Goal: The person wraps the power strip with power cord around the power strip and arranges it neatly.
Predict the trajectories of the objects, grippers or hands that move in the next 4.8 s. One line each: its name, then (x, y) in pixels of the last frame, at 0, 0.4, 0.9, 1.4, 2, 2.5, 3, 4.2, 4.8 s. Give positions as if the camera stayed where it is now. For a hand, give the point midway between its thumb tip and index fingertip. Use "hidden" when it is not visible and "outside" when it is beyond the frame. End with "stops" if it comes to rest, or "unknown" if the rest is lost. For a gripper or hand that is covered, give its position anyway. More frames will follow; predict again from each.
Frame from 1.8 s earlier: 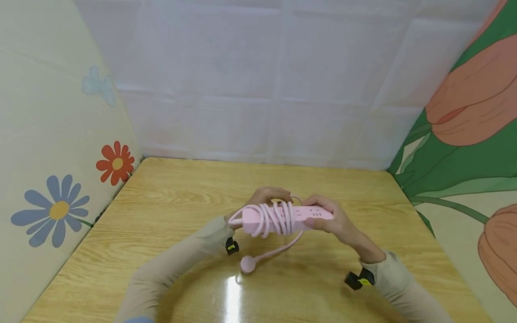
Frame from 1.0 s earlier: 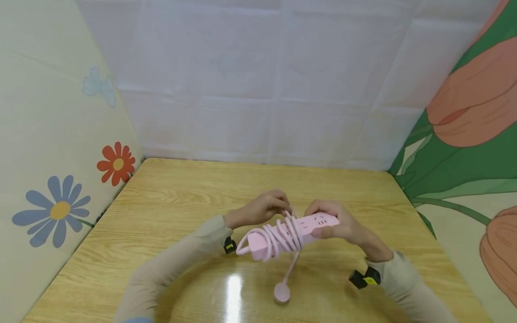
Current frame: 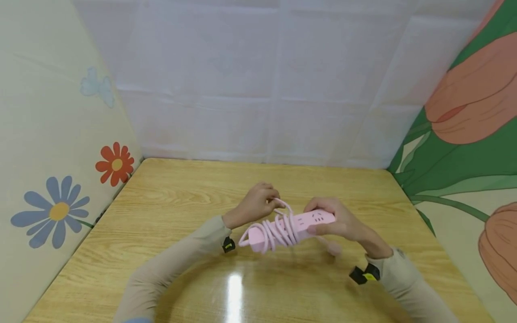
pink power strip with cord: (289, 230) (290, 229) (290, 227) (291, 224) (300, 206) (300, 193) (303, 186) (308, 178) (306, 185)
left hand: (284, 206) (283, 207) (281, 209) (284, 204) (293, 197) (299, 204) (305, 217) (308, 222) (298, 219)
right hand: (311, 226) (310, 228) (308, 227) (306, 223) (309, 210) (314, 200) (319, 192) (327, 185) (324, 191)

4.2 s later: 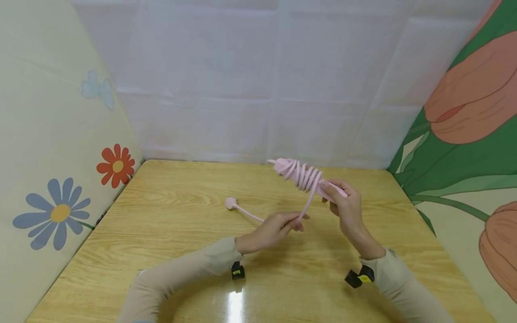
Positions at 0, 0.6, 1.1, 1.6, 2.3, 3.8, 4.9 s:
pink power strip with cord: (308, 179) (307, 186) (300, 195) (294, 213) (290, 237) (297, 205) (299, 188)
left hand: (308, 222) (299, 219) (291, 215) (285, 224) (287, 207) (292, 194) (299, 198)
right hand: (327, 185) (324, 191) (321, 197) (315, 209) (314, 234) (311, 204) (317, 189)

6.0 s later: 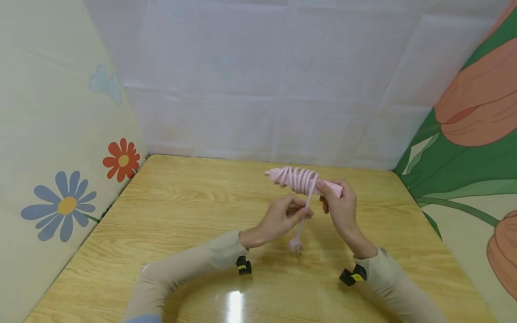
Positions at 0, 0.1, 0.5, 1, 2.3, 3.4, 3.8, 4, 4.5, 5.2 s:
pink power strip with cord: (305, 181) (305, 181) (306, 179) (302, 184) (296, 211) (296, 225) (303, 207) (307, 202) (308, 202) (293, 206)
left hand: (311, 212) (312, 214) (312, 219) (314, 223) unknown
right hand: (326, 185) (327, 185) (330, 184) (328, 188) (321, 202) (315, 213) (323, 200) (328, 194) (326, 193) (313, 199)

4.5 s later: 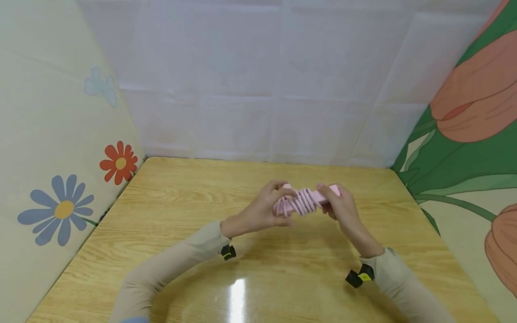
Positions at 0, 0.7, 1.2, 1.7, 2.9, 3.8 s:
pink power strip with cord: (305, 201) (291, 206) (284, 206) (282, 209) (277, 211) (276, 210)
left hand: (296, 210) (283, 201) (279, 199) (271, 210) (264, 214) (261, 209)
right hand: (324, 192) (311, 198) (302, 203) (303, 206) (296, 210) (295, 215)

